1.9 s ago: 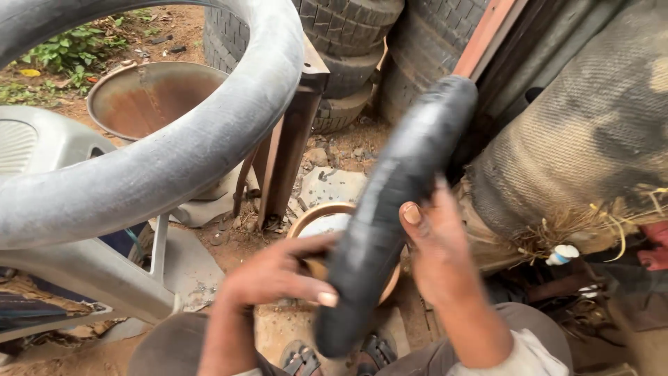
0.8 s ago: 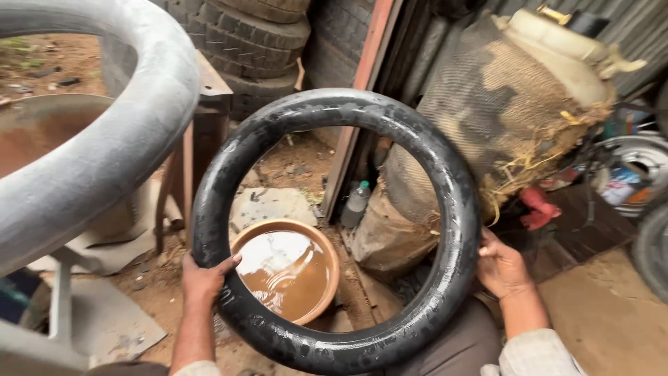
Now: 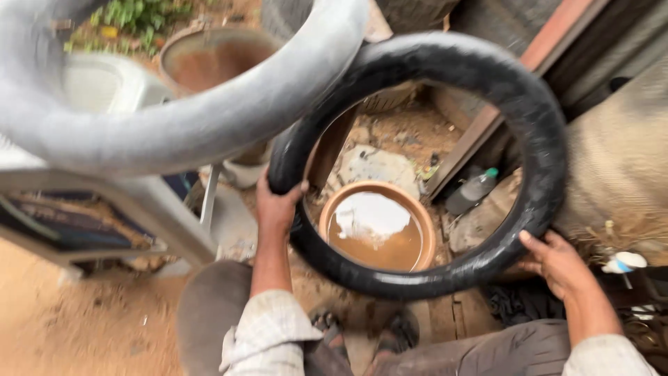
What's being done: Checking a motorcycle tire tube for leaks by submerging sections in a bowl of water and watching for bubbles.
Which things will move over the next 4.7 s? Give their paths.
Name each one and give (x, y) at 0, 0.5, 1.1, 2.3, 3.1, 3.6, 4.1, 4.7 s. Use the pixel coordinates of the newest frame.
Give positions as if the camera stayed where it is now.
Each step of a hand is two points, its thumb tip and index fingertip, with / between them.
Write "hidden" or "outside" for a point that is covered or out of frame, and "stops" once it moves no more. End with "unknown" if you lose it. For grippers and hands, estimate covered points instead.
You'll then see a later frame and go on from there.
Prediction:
black inflated inner tube: (417, 167) (420, 151) (410, 144) (410, 132) (409, 134) (402, 139) (401, 148) (414, 149)
left hand: (308, 186)/(272, 164) (278, 176)/(278, 164) (283, 169)/(280, 158) (281, 172)/(279, 168) (264, 159)/(278, 159) (267, 165)/(277, 166) (271, 164)/(281, 165) (303, 155)/(298, 160)
right hand: (522, 237)/(519, 232) (512, 219)/(514, 218) (470, 226)/(492, 230) (364, 230)/(361, 229) (323, 254)/(300, 237) (319, 180)/(294, 161) (375, 92)/(393, 66) (273, 152)/(265, 137)

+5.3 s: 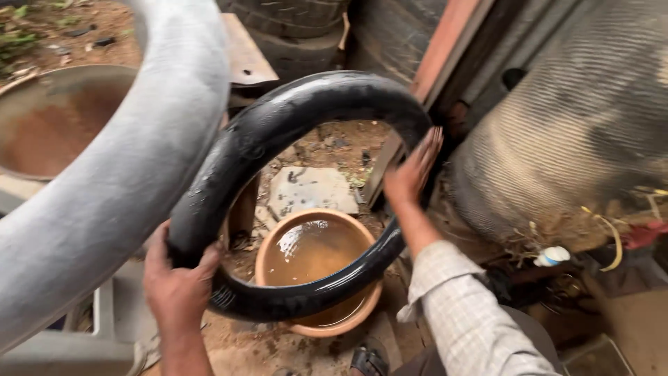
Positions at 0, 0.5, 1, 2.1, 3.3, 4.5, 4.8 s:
black inflated inner tube: (301, 196) (305, 187) (314, 179) (323, 177) (314, 181) (309, 169) (313, 161)
left hand: (219, 246)/(177, 220) (223, 235)/(189, 211) (227, 234)/(193, 207) (230, 234)/(192, 215) (226, 245)/(173, 220) (226, 240)/(148, 224) (227, 249)/(168, 237)
right hand: (396, 155)/(434, 129) (364, 137)/(386, 88) (286, 310)/(293, 282) (350, 306)/(328, 276) (274, 314)/(284, 269) (331, 263)/(323, 268) (348, 261)/(344, 245)

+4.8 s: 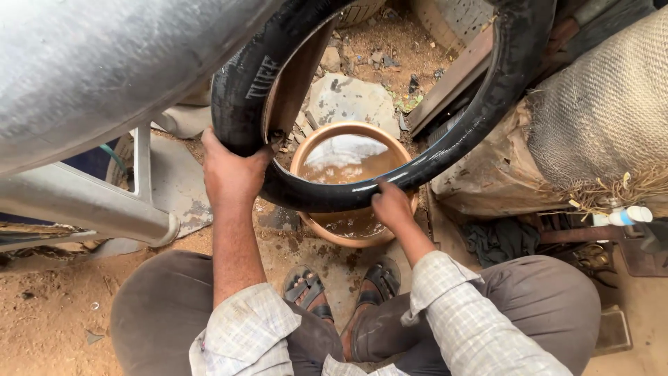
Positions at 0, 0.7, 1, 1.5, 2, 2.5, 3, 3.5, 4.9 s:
black inflated inner tube: (381, 68) (384, 71) (382, 68) (380, 68) (375, 82) (384, 78) (366, 83) (370, 75) (369, 78)
left hand: (271, 151)/(209, 125) (272, 152)/(223, 135) (271, 153)/(223, 136) (275, 153)/(224, 137) (280, 167)/(226, 148) (277, 136)/(210, 101) (348, 226)/(348, 222) (352, 209)/(352, 203) (336, 199)/(335, 191)
right hand: (379, 195)/(377, 179) (319, 228)/(333, 192) (384, 222)/(373, 198) (367, 230)/(352, 199) (346, 235)/(355, 191) (369, 219)/(367, 216) (372, 211)/(366, 211) (373, 210)/(365, 193) (373, 228)/(363, 197)

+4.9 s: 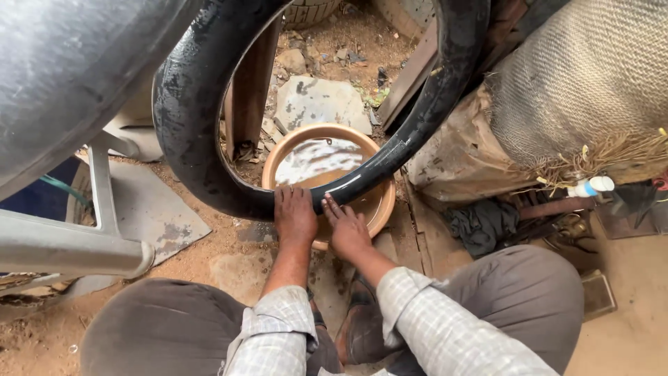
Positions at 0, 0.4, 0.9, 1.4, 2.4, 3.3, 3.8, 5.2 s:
black inflated inner tube: (322, 75) (316, 76) (305, 79) (321, 79) (345, 84) (344, 93) (347, 84) (319, 105)
left hand: (305, 203)/(303, 194) (303, 204)/(304, 193) (302, 205)/(300, 193) (302, 209)/(290, 238) (261, 194)/(221, 193) (264, 202)/(218, 201) (212, 211)/(229, 197) (239, 189)/(170, 173)
right hand: (348, 226)/(335, 196) (407, 173)/(414, 134) (398, 189)/(388, 155) (358, 224)/(358, 213) (258, 175)/(201, 163) (364, 1)/outside (250, 218)/(206, 215) (347, 14)/outside

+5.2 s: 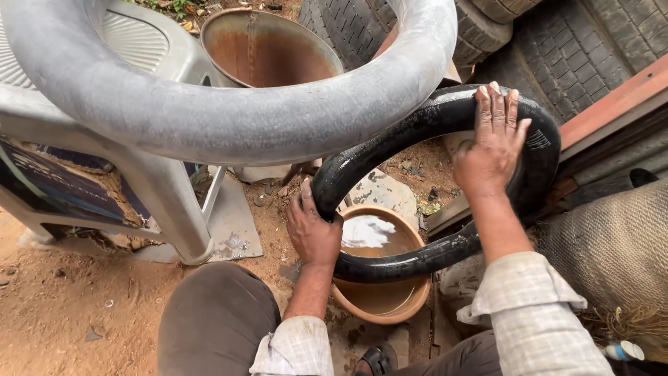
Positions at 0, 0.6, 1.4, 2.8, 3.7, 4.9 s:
black inflated inner tube: (434, 184) (430, 178) (430, 186) (429, 183) (421, 183) (420, 186)
left hand: (336, 215)/(303, 180) (336, 233)/(299, 224) (330, 235)/(301, 225) (332, 233)/(296, 223) stops
right hand: (479, 139)/(481, 88) (472, 142)/(479, 84) (369, 200)/(321, 182) (378, 298)/(380, 301) (471, 183)/(457, 190) (491, 151)/(522, 106)

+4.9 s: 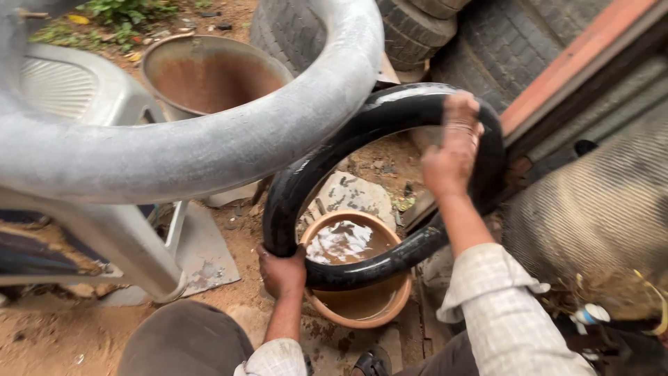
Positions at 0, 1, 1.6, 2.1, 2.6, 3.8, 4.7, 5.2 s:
black inflated inner tube: (382, 186) (378, 186) (384, 175) (388, 175) (394, 171) (384, 177) (382, 184) (381, 188)
left hand: (304, 248)/(266, 244) (296, 228)/(252, 210) (302, 254)/(264, 254) (306, 253)/(266, 250) (298, 250)/(269, 245) (281, 242)/(263, 231) (306, 241)/(263, 232) (309, 245)/(265, 234)
right hand: (438, 142)/(456, 95) (388, 189)/(393, 144) (352, 163)/(334, 148) (347, 153)/(319, 129) (309, 216)/(264, 207) (307, 249)/(264, 252) (452, 137)/(477, 91) (381, 174)/(367, 131)

